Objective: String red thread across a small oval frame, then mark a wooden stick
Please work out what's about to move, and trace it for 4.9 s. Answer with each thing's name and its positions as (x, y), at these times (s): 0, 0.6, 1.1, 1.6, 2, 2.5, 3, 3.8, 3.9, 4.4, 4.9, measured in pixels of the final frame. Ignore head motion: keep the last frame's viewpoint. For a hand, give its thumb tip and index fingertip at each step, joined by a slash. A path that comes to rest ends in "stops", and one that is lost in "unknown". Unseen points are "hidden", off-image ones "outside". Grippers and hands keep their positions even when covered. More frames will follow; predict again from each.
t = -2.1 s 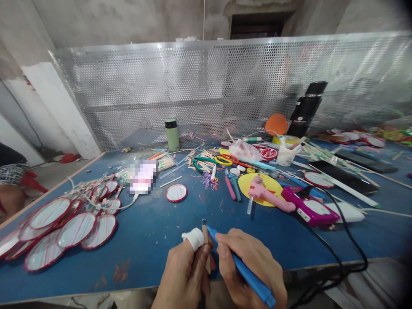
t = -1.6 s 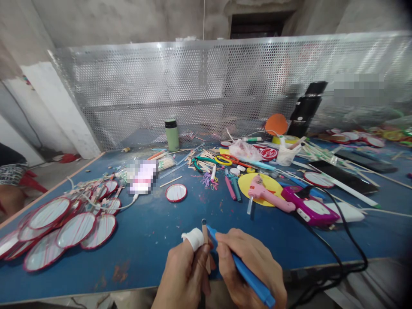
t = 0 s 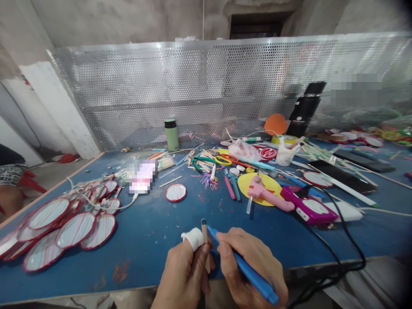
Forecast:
right hand: (228, 242)/(221, 242) (228, 242)/(221, 240) (223, 247)/(217, 242) (226, 243)/(218, 240) (227, 245)/(217, 241) (222, 245)/(214, 242) stops

